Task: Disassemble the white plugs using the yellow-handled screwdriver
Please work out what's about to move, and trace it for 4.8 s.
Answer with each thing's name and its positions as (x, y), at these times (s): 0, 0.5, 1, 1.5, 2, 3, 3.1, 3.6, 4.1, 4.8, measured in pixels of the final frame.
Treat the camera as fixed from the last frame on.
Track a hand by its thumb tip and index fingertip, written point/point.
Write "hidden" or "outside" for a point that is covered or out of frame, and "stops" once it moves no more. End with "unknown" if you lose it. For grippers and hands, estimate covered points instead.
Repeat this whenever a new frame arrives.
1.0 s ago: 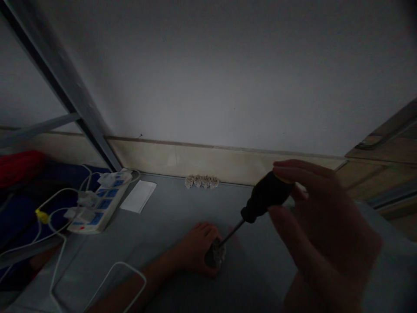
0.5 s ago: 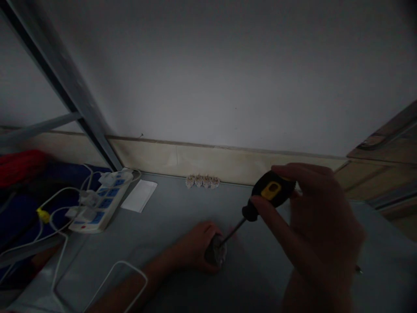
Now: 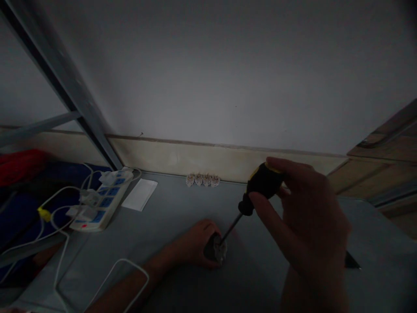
black and yellow screwdriver: (251, 197) (254, 200) (265, 199) (305, 189) (284, 179) (247, 209) (247, 209) (240, 217) stops
left hand: (218, 271)/(221, 239) (218, 272)/(221, 240) (219, 270)/(222, 239) (221, 267)/(221, 231) (216, 226)/(211, 220) (206, 225)/(209, 225) (206, 225)/(209, 225) (216, 248)/(215, 226) (227, 276)/(226, 245) (226, 270)/(222, 249)
right hand: (254, 195)/(270, 161) (266, 199)/(274, 160) (283, 196)/(301, 157) (337, 180)/(381, 143) (312, 166)/(341, 143) (272, 206)/(274, 199) (272, 207)/(273, 200) (254, 209)/(258, 208) (240, 222)/(244, 230) (220, 253)/(227, 246)

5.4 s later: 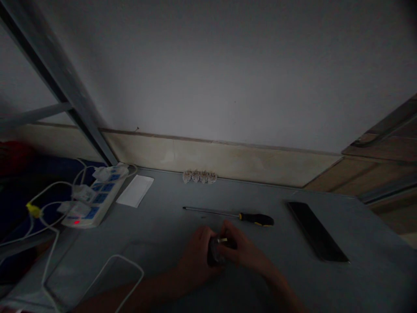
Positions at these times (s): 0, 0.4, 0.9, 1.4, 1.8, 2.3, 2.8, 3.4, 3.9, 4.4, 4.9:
white plug body: (214, 251) (218, 257) (217, 264) (217, 259) (218, 263) (217, 260) (216, 265) stops
clear plug cover: (219, 249) (227, 239) (225, 236) (228, 232) (228, 232) (227, 231) (221, 229) (213, 232) (213, 233) (213, 237) (214, 242)
left hand: (219, 265)/(218, 243) (224, 281)/(220, 245) (224, 299)/(222, 251) (223, 277)/(220, 250) (224, 285)/(222, 253) (225, 284)/(219, 253) (217, 251)/(216, 219) (214, 249)/(219, 223) (214, 248)/(218, 222) (214, 248)/(211, 227) (213, 251)/(216, 225)
right hand: (217, 247)/(224, 240) (226, 234)/(224, 231) (225, 229)/(222, 226) (227, 225)/(223, 223) (227, 224)/(223, 222) (226, 224)/(223, 222) (225, 226)/(219, 219) (219, 233)/(216, 235) (225, 232)/(224, 233) (222, 224)/(221, 225) (223, 229)/(216, 231)

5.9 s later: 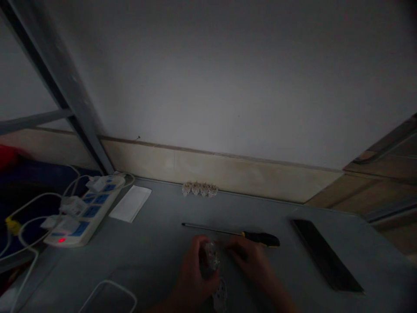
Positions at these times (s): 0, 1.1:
right hand: (231, 248)/(226, 249) (225, 254)/(226, 260)

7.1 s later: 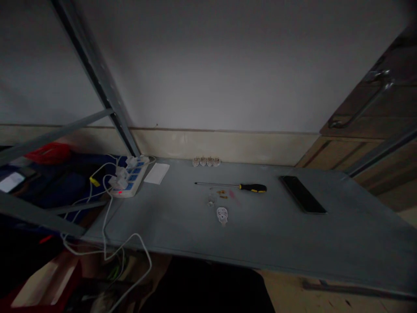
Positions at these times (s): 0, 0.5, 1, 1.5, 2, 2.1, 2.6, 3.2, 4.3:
clear plug cover: (211, 201) (211, 201) (211, 201) (212, 197) (217, 196) (217, 196) (218, 199) (215, 191) (218, 199)

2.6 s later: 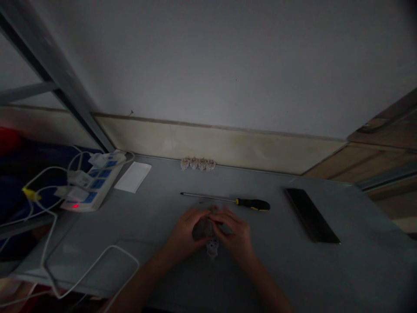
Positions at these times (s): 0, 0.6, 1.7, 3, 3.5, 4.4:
clear plug cover: (206, 226) (202, 214) (206, 225) (201, 214) (201, 215) (204, 222)
brass plug pin: hidden hidden hidden (214, 208) (216, 211) (210, 220)
brass plug pin: hidden (213, 207) (208, 219) hidden hidden hidden
left hand: (211, 236)/(212, 214) (204, 225)/(202, 203) (209, 234)/(210, 211) (207, 225)/(203, 203) (206, 225)/(203, 203) (209, 233)/(208, 208)
right hand: (214, 220)/(208, 219) (220, 210)/(215, 208) (212, 222)/(207, 221) (216, 208)/(213, 210) (218, 212)/(216, 212) (214, 220)/(212, 220)

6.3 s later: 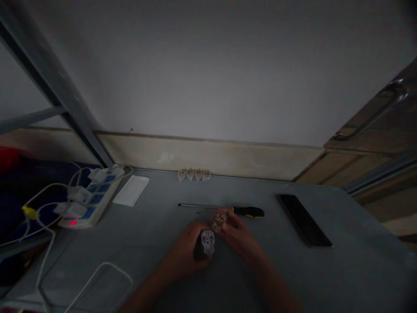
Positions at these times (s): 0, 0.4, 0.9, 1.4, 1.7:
white plug body: (208, 242) (202, 231) (205, 233) stops
left hand: (205, 258)/(212, 234) (201, 246)/(206, 218) (203, 249)/(210, 218) (208, 249)/(209, 216) (209, 243)/(210, 217)

